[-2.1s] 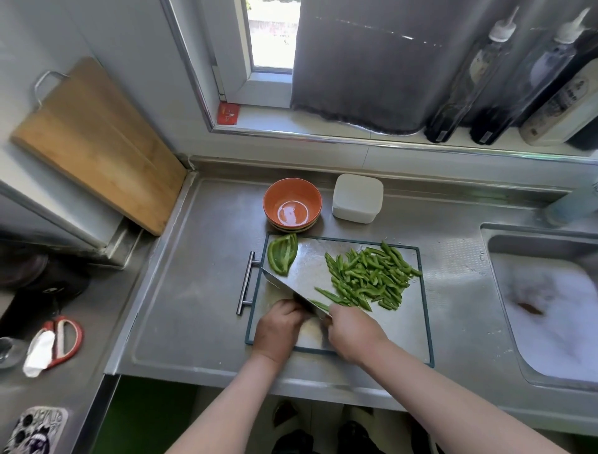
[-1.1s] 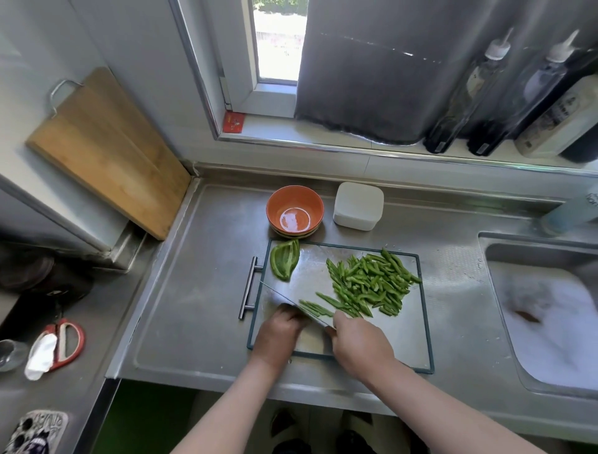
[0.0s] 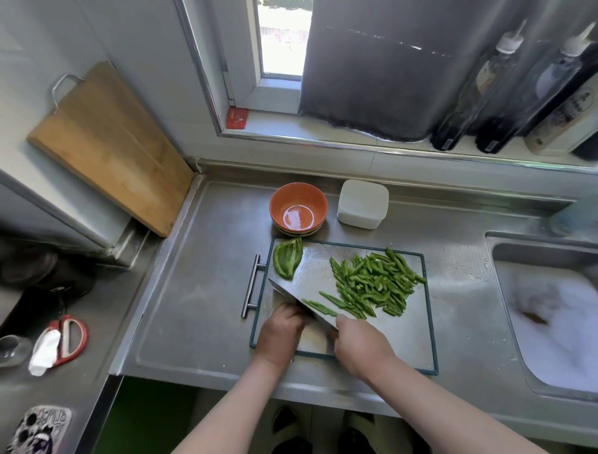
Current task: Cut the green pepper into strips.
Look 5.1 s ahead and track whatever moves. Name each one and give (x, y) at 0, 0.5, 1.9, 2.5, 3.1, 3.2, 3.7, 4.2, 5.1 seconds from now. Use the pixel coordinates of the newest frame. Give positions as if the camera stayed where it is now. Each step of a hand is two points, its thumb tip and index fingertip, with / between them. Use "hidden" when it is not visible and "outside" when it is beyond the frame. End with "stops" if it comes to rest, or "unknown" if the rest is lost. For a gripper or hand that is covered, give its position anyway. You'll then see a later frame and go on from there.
steel kitchen knife: (304, 305) (312, 303) (301, 310) (302, 302) (306, 299) (305, 297) (312, 304) (317, 312) (305, 297)
right hand: (342, 333)/(340, 335) (350, 329)/(344, 332) (344, 337)/(344, 339) (345, 329)/(341, 329) (351, 324)/(344, 325) (348, 320)/(342, 321) (349, 325)/(352, 333) (362, 340)/(360, 344) (344, 327)/(339, 331)

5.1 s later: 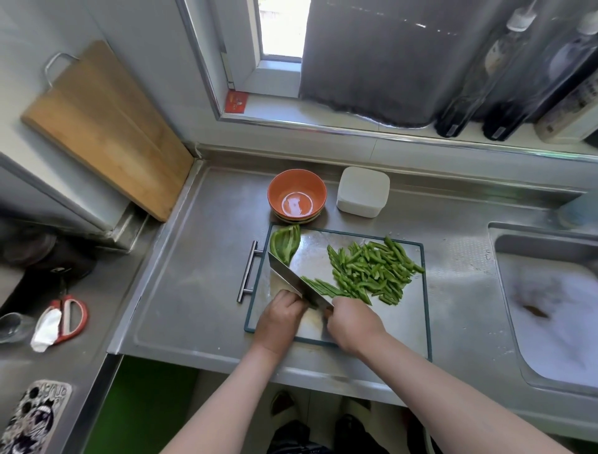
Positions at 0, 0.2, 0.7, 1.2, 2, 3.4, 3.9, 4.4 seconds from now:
steel kitchen knife: (300, 284) (313, 291) (302, 294) (308, 298) (306, 288) (334, 294) (340, 265) (329, 263)
left hand: (302, 312)/(306, 309) (304, 313)/(306, 310) (303, 312)/(306, 309) (304, 312)/(305, 309) (304, 312)/(305, 310) (312, 275)/(346, 277) (297, 283)/(306, 283) (272, 249)/(281, 239)
right hand: (337, 314)/(332, 318) (353, 319)/(348, 323) (340, 321)/(342, 327) (347, 327)/(343, 331) (346, 320)/(340, 323) (388, 300)/(377, 295) (361, 291)/(368, 303) (345, 291)/(349, 305)

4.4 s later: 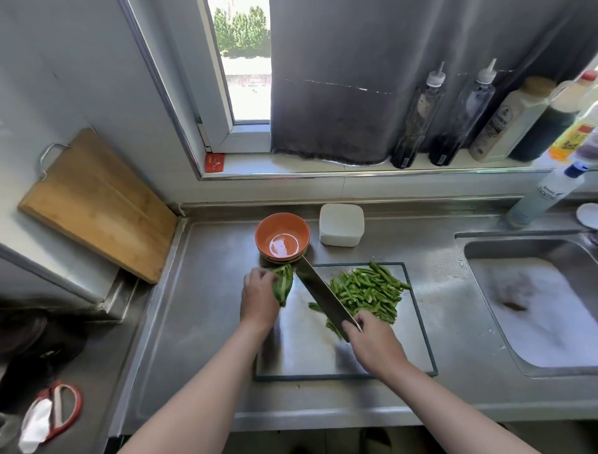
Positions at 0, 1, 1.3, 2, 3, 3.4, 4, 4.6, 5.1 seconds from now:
steel kitchen knife: (325, 295) (320, 305) (320, 308) (318, 303) (307, 320) (302, 318) (304, 317) (308, 312) (317, 274)
long green pepper piece: (282, 284) (294, 316) (301, 330) (313, 337) (318, 336) (318, 336) (322, 340) (324, 344) (315, 340)
left hand: (269, 291)/(276, 280) (289, 330)/(292, 305) (294, 337)/(295, 315) (298, 356)/(306, 342) (311, 344)/(310, 338) (312, 341)/(311, 338) (317, 341)/(315, 337) (318, 345)/(315, 340) (320, 307)/(321, 296)
right hand: (345, 319)/(351, 331) (342, 325)/(348, 338) (344, 325)/(349, 337) (342, 324)/(347, 338) (345, 339)/(346, 344) (343, 342)/(342, 344) (339, 338)/(343, 344) (336, 329)/(344, 338) (344, 291)/(356, 304)

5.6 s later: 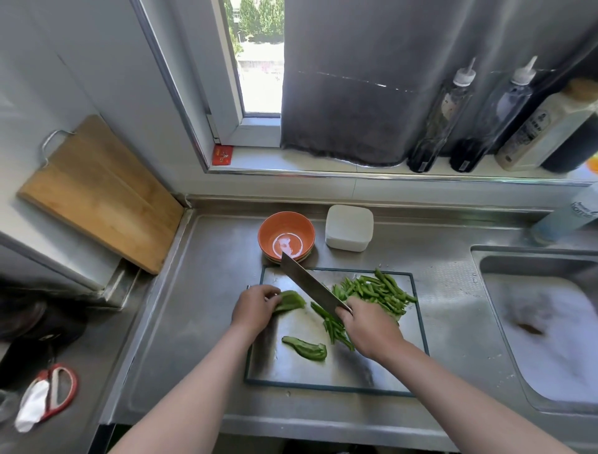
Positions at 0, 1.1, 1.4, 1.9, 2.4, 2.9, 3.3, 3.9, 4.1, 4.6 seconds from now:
steel kitchen knife: (313, 286) (306, 320) (298, 336) (306, 340) (305, 326) (305, 341) (316, 304) (315, 299) (303, 313) (299, 341)
long green pepper piece: (306, 348) (311, 340) (312, 341) (312, 343) (312, 341) (301, 344) (300, 346) (303, 347) (304, 347) (294, 342)
short green pepper piece: (289, 301) (287, 306) (287, 306) (287, 306) (287, 306) (287, 306) (285, 295) (295, 280) stops
left hand: (280, 295)/(280, 290) (308, 358)/(311, 349) (308, 357)/(315, 353) (304, 367)/(317, 348) (308, 356)/(314, 345) (304, 361)/(307, 358) (277, 312)/(282, 304) (288, 333)/(295, 330) (303, 357)/(308, 353) (308, 358)/(318, 348)
right hand: (340, 305)/(349, 319) (336, 338)/(349, 349) (336, 354)/(346, 360) (346, 357)/(351, 363) (339, 351)/(351, 360) (340, 361)/(351, 366) (346, 327)/(355, 338) (343, 322)/(352, 331) (332, 332)/(343, 340) (341, 362)/(344, 366)

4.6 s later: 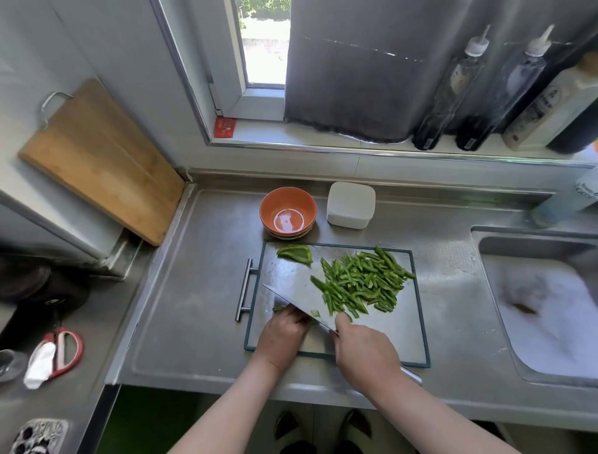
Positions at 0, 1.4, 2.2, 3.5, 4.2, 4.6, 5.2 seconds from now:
steel kitchen knife: (299, 309) (296, 297) (303, 312) (296, 290) (320, 295) stops
long green pepper piece: (293, 313) (293, 312) (288, 310) (292, 310) (297, 310) (280, 312) (277, 314)
left hand: (307, 327)/(317, 318) (307, 326)/(312, 323) (307, 329)/(317, 318) (305, 323)/(310, 320) (320, 318)/(319, 318) stops
right hand: (339, 330)/(342, 333) (337, 321)/(338, 321) (348, 337)/(347, 336) (325, 314)/(331, 319) (349, 318)/(356, 329) stops

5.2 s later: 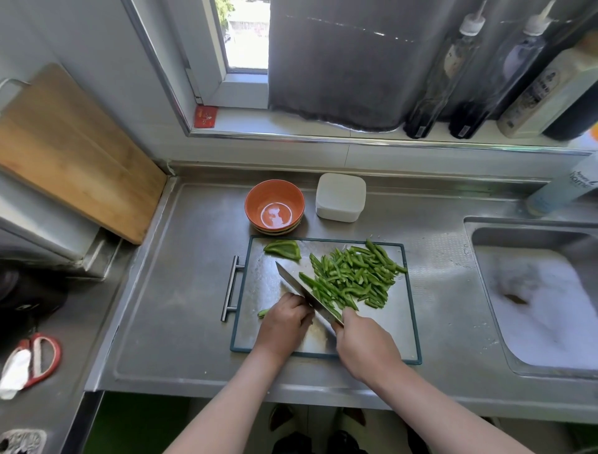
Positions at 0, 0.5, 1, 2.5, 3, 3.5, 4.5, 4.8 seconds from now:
steel kitchen knife: (307, 294) (308, 296) (303, 288) (300, 313) (438, 276) outside (382, 280) (299, 279)
long green pepper piece: (264, 314) (265, 314) hidden hidden (297, 322) (297, 322) (297, 322) (296, 313)
left hand: (309, 315)/(310, 314) (311, 315)/(309, 315) (312, 315)/(310, 316) (315, 289)/(317, 286) (351, 249)/(355, 262) outside (349, 309)/(353, 310) (292, 323)/(294, 316)
right hand: (339, 320)/(345, 328) (340, 322)/(342, 326) (329, 311)/(336, 320) (364, 329)/(351, 316) (465, 316)/(479, 331) outside (411, 308)/(427, 320) (328, 302)/(338, 310)

